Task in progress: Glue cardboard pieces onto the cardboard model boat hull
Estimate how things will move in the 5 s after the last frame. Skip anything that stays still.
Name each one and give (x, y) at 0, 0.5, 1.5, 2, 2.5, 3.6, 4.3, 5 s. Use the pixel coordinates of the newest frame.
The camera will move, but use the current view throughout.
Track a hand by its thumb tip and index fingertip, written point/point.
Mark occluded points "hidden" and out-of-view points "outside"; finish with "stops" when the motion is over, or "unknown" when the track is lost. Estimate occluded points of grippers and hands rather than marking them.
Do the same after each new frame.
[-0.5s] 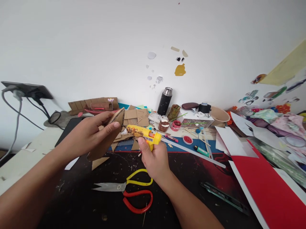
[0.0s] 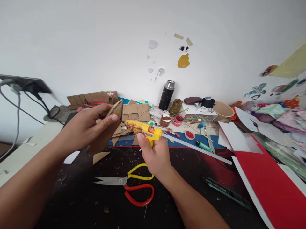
right hand: (138, 134)/(143, 150) (139, 134)/(145, 148) (139, 133)/(145, 148) (138, 133)/(143, 148) (137, 134)/(140, 147) (135, 132)/(138, 150) (144, 126)/(133, 140) (143, 130)/(139, 147)

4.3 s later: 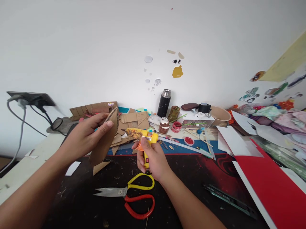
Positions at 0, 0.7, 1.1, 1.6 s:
left hand: (113, 122)/(114, 123) (119, 125)/(118, 125) stops
right hand: (142, 135)/(132, 149) (141, 138)/(138, 155) stops

